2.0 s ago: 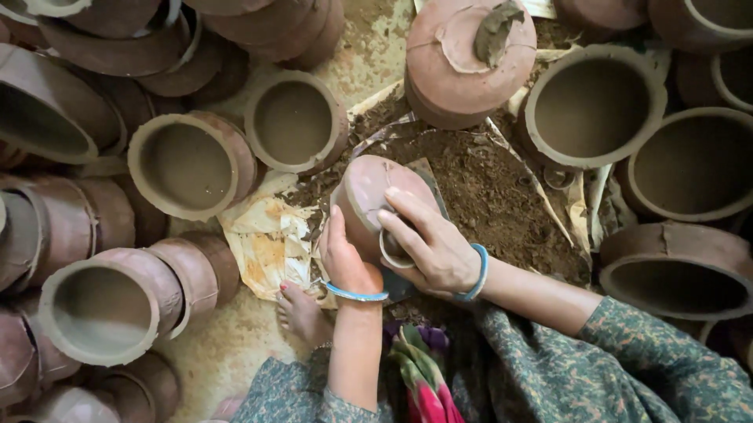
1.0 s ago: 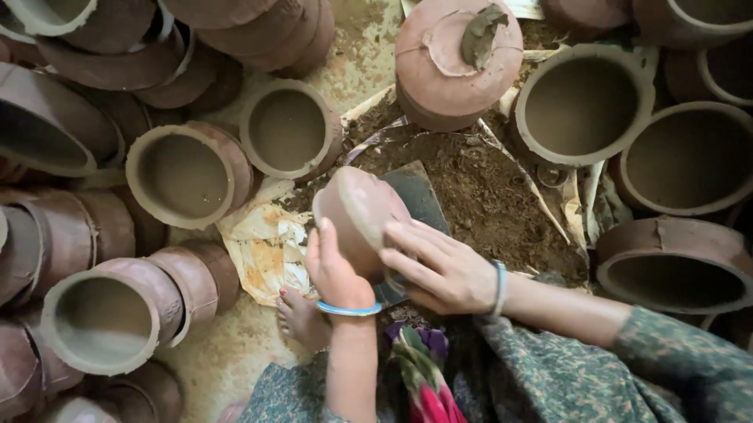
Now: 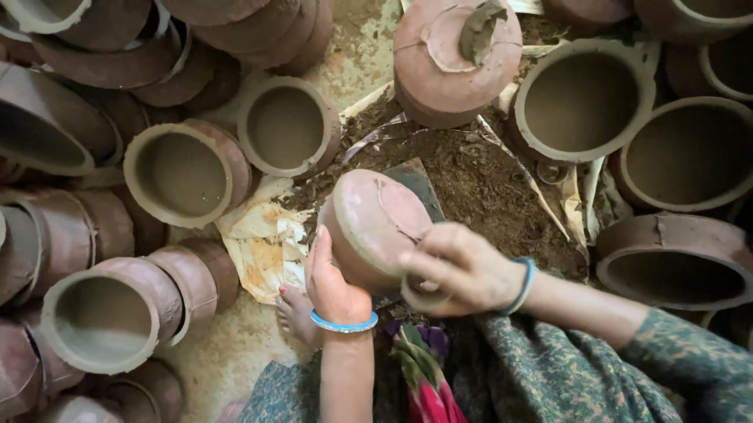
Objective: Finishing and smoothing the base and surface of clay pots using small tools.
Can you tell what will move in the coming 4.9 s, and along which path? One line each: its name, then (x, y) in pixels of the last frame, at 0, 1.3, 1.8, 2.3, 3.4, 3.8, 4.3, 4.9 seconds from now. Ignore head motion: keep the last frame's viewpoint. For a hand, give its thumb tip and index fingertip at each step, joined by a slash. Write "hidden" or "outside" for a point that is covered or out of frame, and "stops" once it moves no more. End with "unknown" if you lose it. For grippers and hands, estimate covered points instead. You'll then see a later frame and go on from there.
reddish clay pot: (374, 228) (403, 223) (380, 214) (363, 235) (386, 231) (364, 219) (358, 215) (367, 217)
metal ring scraper: (426, 290) (405, 150) (396, 148) (385, 146) (414, 150) (404, 287) (386, 237) (381, 216)
left hand: (317, 230)/(330, 209) (397, 230)/(402, 224) (340, 207)/(352, 185) (332, 237)/(352, 224) (387, 258)/(378, 237) (314, 224)/(329, 201) (330, 217)/(337, 194) (325, 230)/(356, 192)
right hand: (417, 284)/(408, 248) (400, 139)/(394, 155) (409, 280)/(395, 261) (372, 164)/(378, 130) (419, 149)/(403, 150) (393, 290)/(391, 248) (377, 251)/(377, 190) (379, 246)/(372, 179)

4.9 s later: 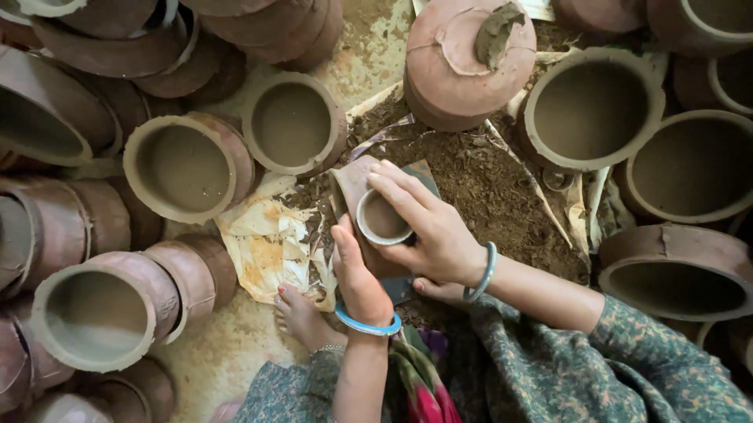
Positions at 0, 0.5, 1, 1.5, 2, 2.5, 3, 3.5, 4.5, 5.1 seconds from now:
reddish clay pot: (371, 217) (388, 238) (405, 232) (381, 221) (367, 223) (374, 220) (388, 241) (372, 243) (307, 239) (372, 202)
metal ring scraper: (385, 216) (391, 199) (406, 150) (418, 291) (386, 183) (405, 287) (386, 158) (401, 162) hidden (465, 218)
left hand: (329, 229)/(360, 192) (339, 248)/(362, 213) (386, 231)/(392, 248) (326, 226)/(342, 208) (337, 234)/(349, 238) (315, 234)/(331, 211) (363, 269)/(374, 281) (345, 258)/(355, 236) (237, 277)/(250, 243) (320, 222)/(331, 201)
right hand: (382, 246)/(376, 179) (389, 223)/(388, 161) (414, 152)/(403, 141) (414, 306)/(408, 268) (365, 221)/(371, 164) (392, 300)/(393, 253) (378, 162)/(376, 150) (394, 161)/(387, 176) (372, 252)/(361, 200) (478, 224)/(451, 202)

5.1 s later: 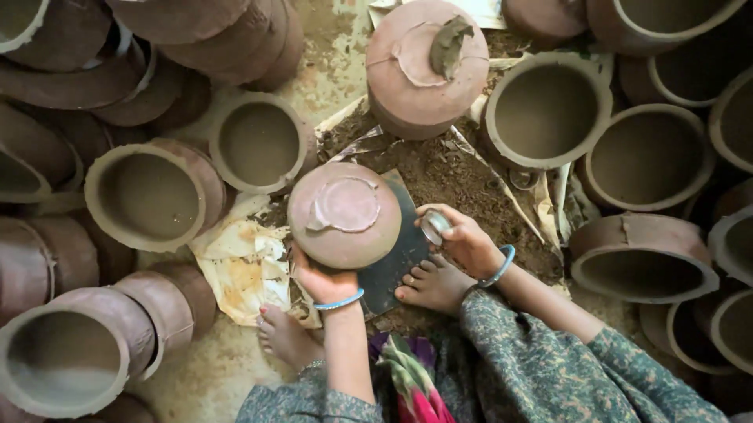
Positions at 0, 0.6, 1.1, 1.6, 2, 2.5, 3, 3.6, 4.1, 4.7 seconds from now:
reddish clay pot: (344, 216) (345, 229) (343, 233) (349, 234) (349, 233) (350, 233) (371, 227) stops
metal ring scraper: (434, 227) (425, 223) (417, 276) (373, 201) (374, 200) (333, 205) (420, 201) (337, 211) (400, 194) (360, 190)
left hand: (291, 241)/(302, 218) (312, 267)/(310, 256) (406, 273)/(402, 269) (375, 271)/(292, 237) (380, 268)/(296, 238) (375, 267)/(295, 231) (377, 267)/(311, 205) (393, 263)/(329, 204) (392, 264)/(318, 206) (391, 263)/(318, 204)
right hand: (446, 233)/(420, 212) (432, 244)/(414, 204) (429, 297)/(403, 276) (370, 223)/(363, 180) (370, 220)/(361, 184) (343, 232)/(314, 199) (411, 216)/(412, 186) (349, 234)/(316, 198) (394, 212)/(389, 178) (367, 215)/(341, 184)

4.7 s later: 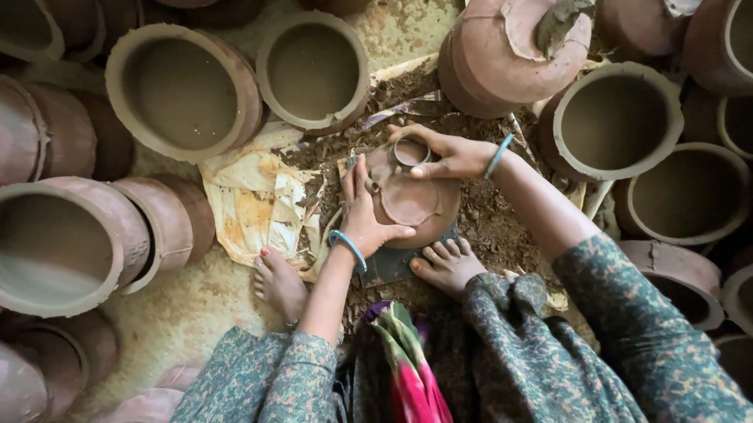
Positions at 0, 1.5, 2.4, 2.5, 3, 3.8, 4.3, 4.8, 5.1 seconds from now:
metal ring scraper: (411, 152) (437, 153) (403, 148) (406, 135) (439, 169) (418, 158) (461, 164) (439, 168) (422, 162)
left hand: (413, 235)/(356, 155) (412, 244)/(370, 154) (402, 231)/(374, 149) (405, 230)/(370, 143) (403, 239)/(388, 159) (401, 238)/(386, 158) (413, 240)/(396, 155) stops
right hand: (413, 178)/(390, 140) (436, 166)/(421, 135) (400, 170)/(382, 135) (401, 160)/(385, 124) (430, 185)/(431, 146) (405, 177)/(403, 143) (445, 181)/(453, 149) (425, 188)/(427, 152) (407, 186)/(411, 146)

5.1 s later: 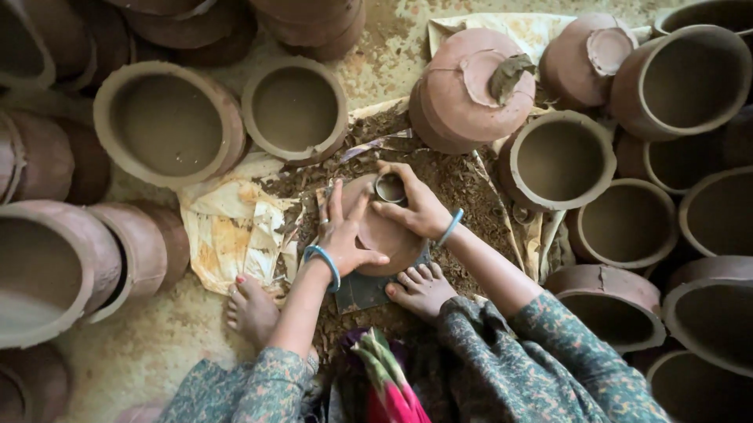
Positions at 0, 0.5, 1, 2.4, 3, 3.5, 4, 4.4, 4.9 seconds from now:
metal ring scraper: (391, 188) (412, 198) (399, 195) (392, 185) (427, 208) (380, 194) (432, 201) (394, 184) (433, 206)
left hand: (384, 263)/(364, 185) (387, 264)/(361, 180) (384, 266)/(371, 189) (386, 265)/(356, 184) stops
right hand: (377, 210)/(380, 173) (400, 212)/(408, 182) (385, 210)/(392, 175) (382, 202)/(377, 172) (413, 221)/(422, 193) (375, 218)/(365, 180) (420, 216)/(424, 190) (388, 205)/(384, 176) (418, 220)/(419, 193)

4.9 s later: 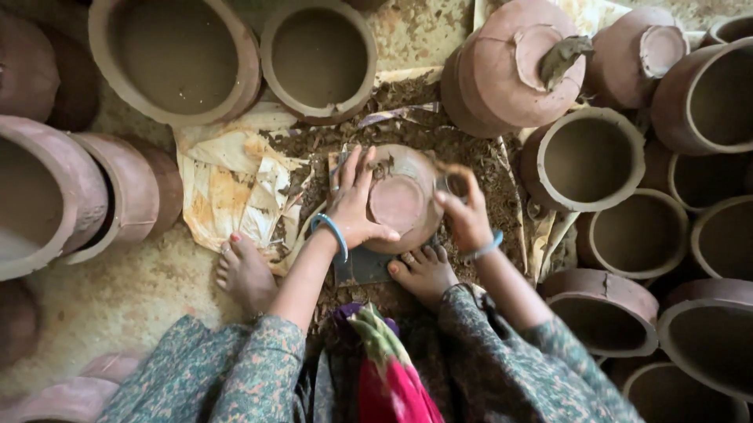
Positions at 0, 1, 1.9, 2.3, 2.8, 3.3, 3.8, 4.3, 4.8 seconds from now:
reddish clay pot: (394, 199) (395, 203) (394, 216) (399, 218) (395, 194) (399, 196) (398, 193) (390, 202) (391, 203)
metal ring scraper: (452, 186) (421, 157) (421, 187) (393, 193) (454, 201) (416, 164) (442, 167) (434, 189) (409, 167)
left hand: (394, 239)/(369, 147) (400, 238)/(323, 163) (398, 263)/(339, 185) (401, 265)/(346, 186) (400, 240)/(340, 157) (401, 240)/(348, 156) (404, 233)/(333, 181) (396, 238)/(329, 163) (397, 239)/(336, 164)
right hand: (434, 198)/(438, 170) (411, 190)/(400, 153) (412, 206)/(412, 168) (396, 223)/(374, 187) (438, 209)/(449, 182) (404, 190)/(397, 150) (431, 183)/(435, 148) (421, 200)/(429, 172) (397, 280)/(387, 267)

